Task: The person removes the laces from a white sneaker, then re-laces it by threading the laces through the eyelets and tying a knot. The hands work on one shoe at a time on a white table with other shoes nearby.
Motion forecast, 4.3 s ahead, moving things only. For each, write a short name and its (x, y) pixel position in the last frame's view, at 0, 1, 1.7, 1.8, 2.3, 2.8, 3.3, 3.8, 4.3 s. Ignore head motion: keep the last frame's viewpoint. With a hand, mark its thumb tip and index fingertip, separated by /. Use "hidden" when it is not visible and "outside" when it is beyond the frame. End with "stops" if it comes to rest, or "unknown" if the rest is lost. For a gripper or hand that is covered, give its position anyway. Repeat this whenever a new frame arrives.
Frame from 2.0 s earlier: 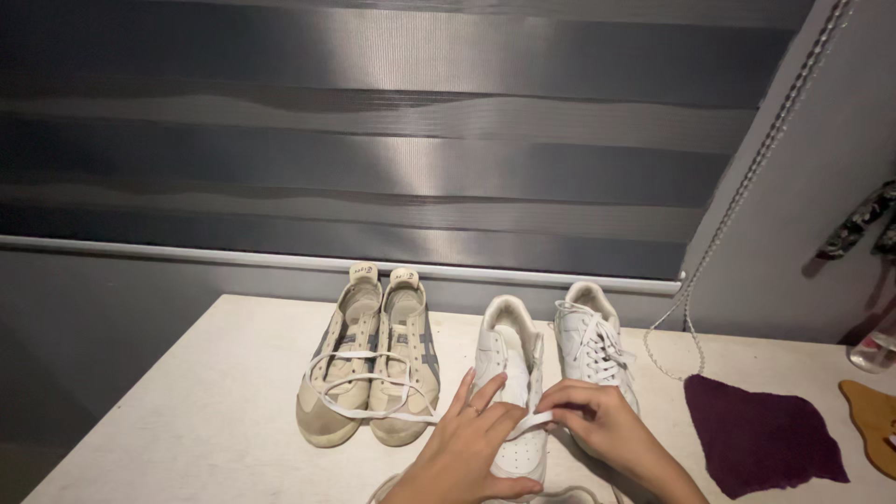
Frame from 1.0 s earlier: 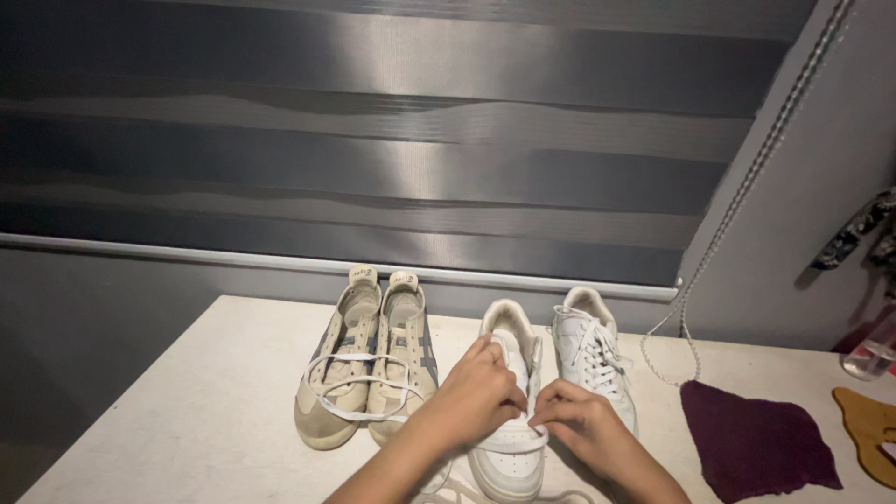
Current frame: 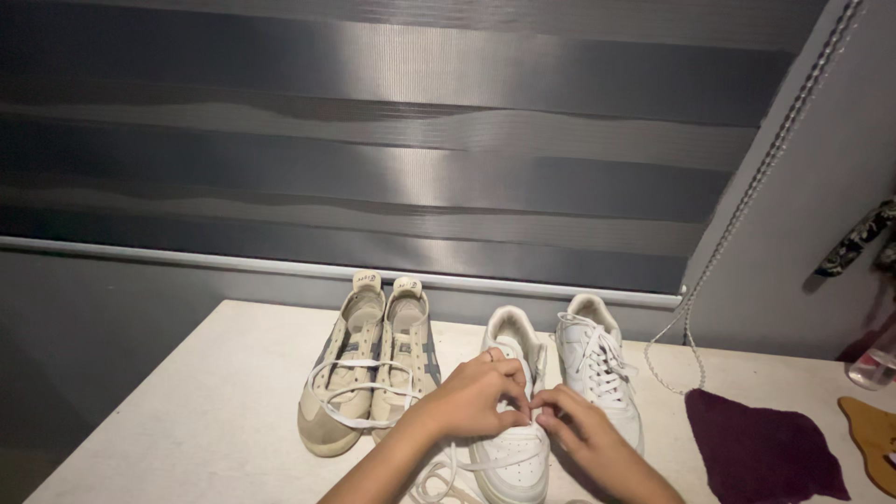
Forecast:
white shoelace: (392, 406) (496, 382) (481, 378) (495, 394) (517, 421) (506, 395) (469, 350) (460, 375) (476, 385)
left hand: (524, 426)/(522, 417) (486, 333)/(479, 335) (464, 337)/(464, 302) (501, 369)/(510, 345) (518, 414)/(513, 410) (507, 351)/(501, 346) (431, 285)/(424, 286) (403, 366)/(403, 348) (454, 352)/(456, 349)

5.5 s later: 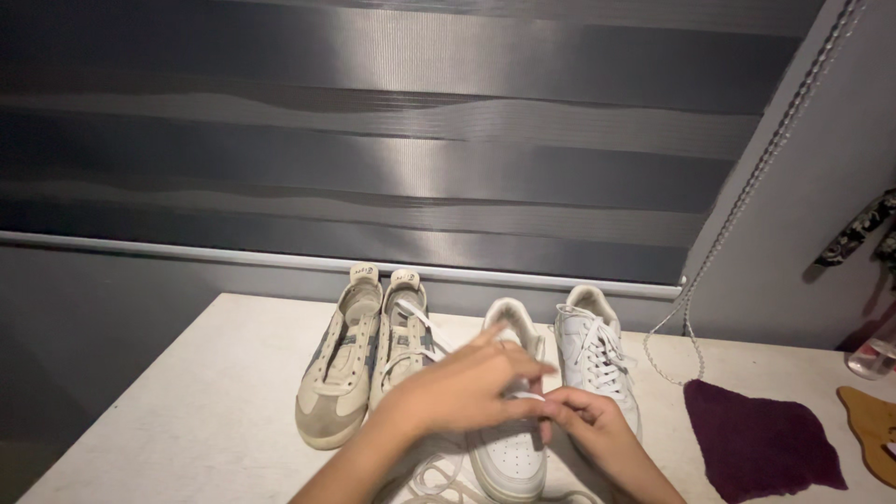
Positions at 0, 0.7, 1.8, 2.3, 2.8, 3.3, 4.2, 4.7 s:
white shoelace: (521, 396) (485, 366) (544, 369) (515, 402) (533, 410) (541, 355) (506, 407) (501, 409)
left hand: (539, 406)/(545, 377) (388, 315)/(394, 329) (464, 357)/(468, 364) (414, 323)/(418, 331) (522, 407)/(523, 415) (448, 347)/(456, 357) (484, 403)/(495, 415) (497, 413)/(501, 403)
right hand: (549, 408)/(533, 416) (591, 407)/(595, 425) (663, 383)/(670, 416) (676, 381)/(664, 424) (548, 420)/(541, 446) (664, 359)/(658, 389) (524, 420)/(518, 414) (520, 428)/(504, 413)

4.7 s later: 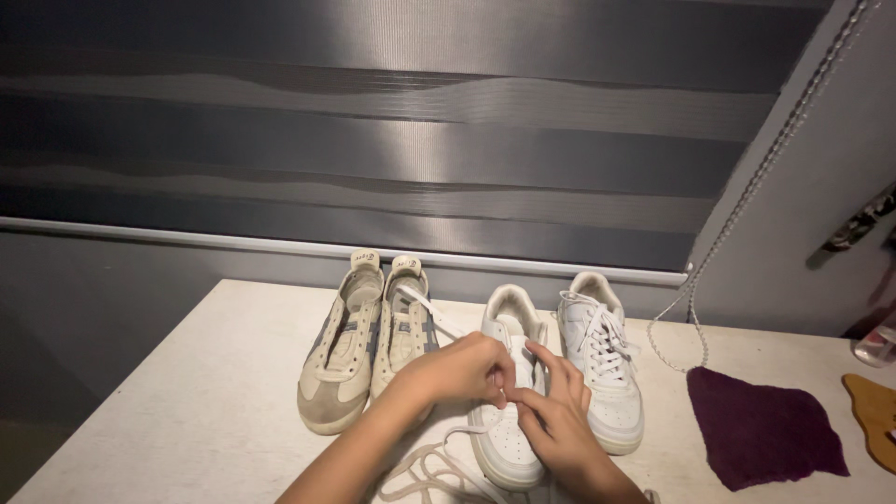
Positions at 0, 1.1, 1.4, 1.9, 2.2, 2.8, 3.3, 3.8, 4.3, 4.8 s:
white shoelace: (504, 395) (505, 386) (506, 383) (507, 377) (507, 377) (519, 376) (529, 382) (538, 380) (510, 395) (523, 377)
left hand: (500, 399)/(504, 390) (484, 398)/(482, 397) (483, 401)/(479, 396) (488, 405)/(489, 402) (492, 413)/(487, 405) (518, 384)/(506, 380) (521, 366)/(514, 377) (511, 394)/(503, 390) (498, 385)/(501, 390) (500, 383)/(501, 391)
right hand: (522, 414)/(507, 399) (515, 410)/(505, 401) (518, 405)/(506, 398) (517, 398)/(507, 392) (513, 405)/(504, 400) (515, 404)/(506, 393) (544, 361)/(545, 348) (667, 310)/(676, 309) (523, 403)/(517, 388) (553, 356)/(552, 346)

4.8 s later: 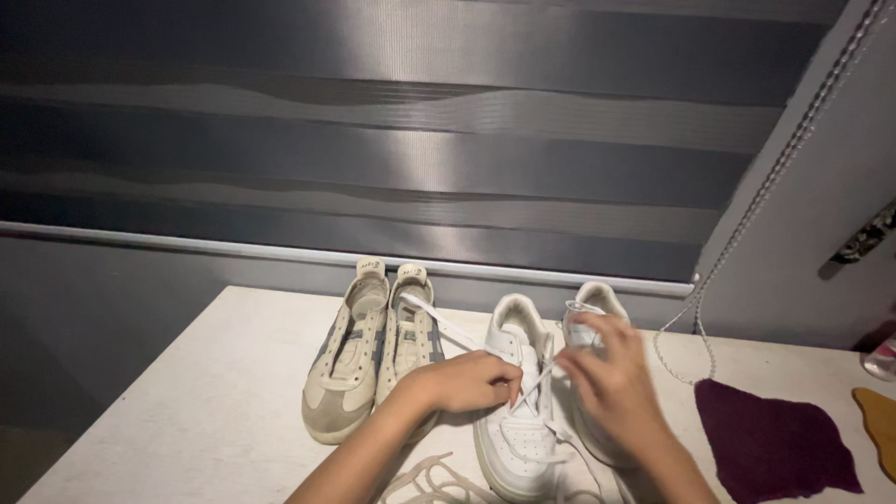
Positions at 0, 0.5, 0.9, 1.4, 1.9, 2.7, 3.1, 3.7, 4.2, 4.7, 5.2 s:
white shoelace: (532, 389) (548, 390) (531, 397) (517, 407) (522, 391) (549, 386) (548, 384) (525, 401) (540, 385) (557, 386) (529, 400)
right hand: (563, 368)/(562, 358) (652, 331)/(655, 328) (550, 384)/(550, 373) (523, 415)/(516, 405) (526, 392)/(528, 381) (636, 343)/(634, 341) (620, 346)/(624, 327) (532, 404)/(535, 396) (587, 356)/(585, 345) (668, 333)/(671, 326) (536, 407)/(532, 393)

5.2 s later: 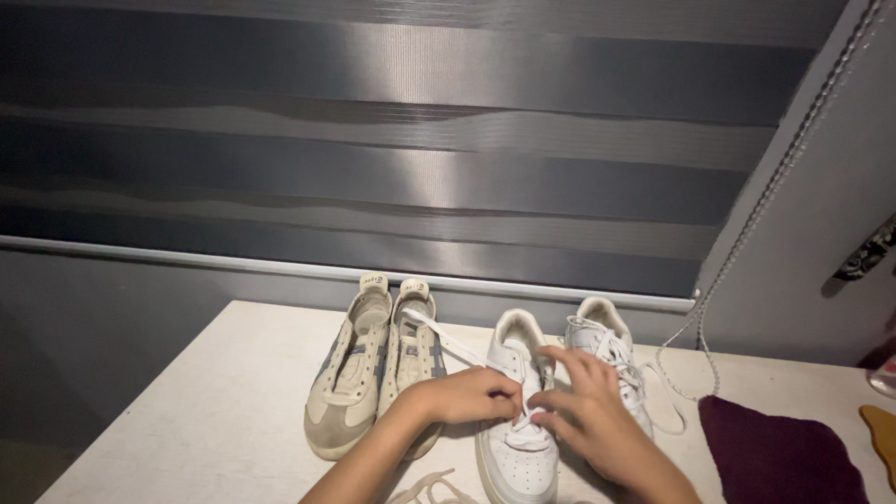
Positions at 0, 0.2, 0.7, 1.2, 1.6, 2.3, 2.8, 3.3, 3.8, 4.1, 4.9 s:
white shoelace: (529, 416) (526, 418) (532, 403) (530, 398) (532, 403) (523, 384) (525, 416) (529, 418) (525, 416) (528, 389) (542, 343)
left hand: (513, 413)/(511, 420) (512, 413)/(510, 420) (512, 413)/(507, 418) (517, 394)/(519, 373) (506, 383)/(515, 357) (485, 362)/(513, 328) (490, 371)/(503, 379) (420, 353)/(429, 342) (472, 315)/(478, 314) (538, 370)/(538, 388) (536, 322)/(539, 323)
right hand: (535, 422)/(532, 408) (534, 423)/(536, 413) (552, 389)/(555, 380) (549, 400)/(562, 395) (569, 396)/(569, 381) (528, 403)/(525, 372) (483, 467)/(482, 461) (578, 409)/(573, 383) (569, 401)/(551, 352) (514, 452)/(494, 408) (557, 334)/(552, 328)

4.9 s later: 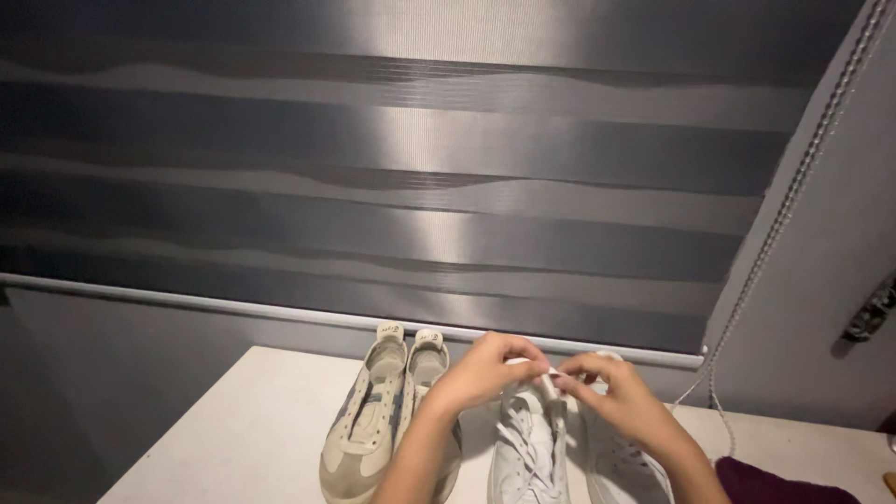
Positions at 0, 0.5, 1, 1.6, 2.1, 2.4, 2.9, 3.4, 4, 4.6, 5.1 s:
white shoelace: (546, 392) (535, 350) (525, 405) (575, 388) (559, 380) (562, 352) (557, 361) (566, 385) (551, 393) (562, 389) (570, 392)
left hand: (540, 370)/(543, 371) (452, 326)/(451, 332) (481, 336)/(494, 316) (546, 354)/(555, 347) (543, 330)/(545, 335) (534, 325)/(531, 329) (552, 341)/(559, 339) (572, 359)/(570, 347) (556, 343)/(564, 335) (570, 356)/(568, 344) (572, 356)/(571, 352)
right hand: (561, 383)/(555, 377) (634, 379)/(628, 390) (642, 368)/(619, 336) (602, 360)/(588, 338) (599, 357)/(597, 347) (611, 349)/(609, 342) (599, 348)/(593, 331) (588, 353)/(577, 347) (565, 365)/(564, 356) (580, 354)/(570, 349) (584, 350)/(569, 354)

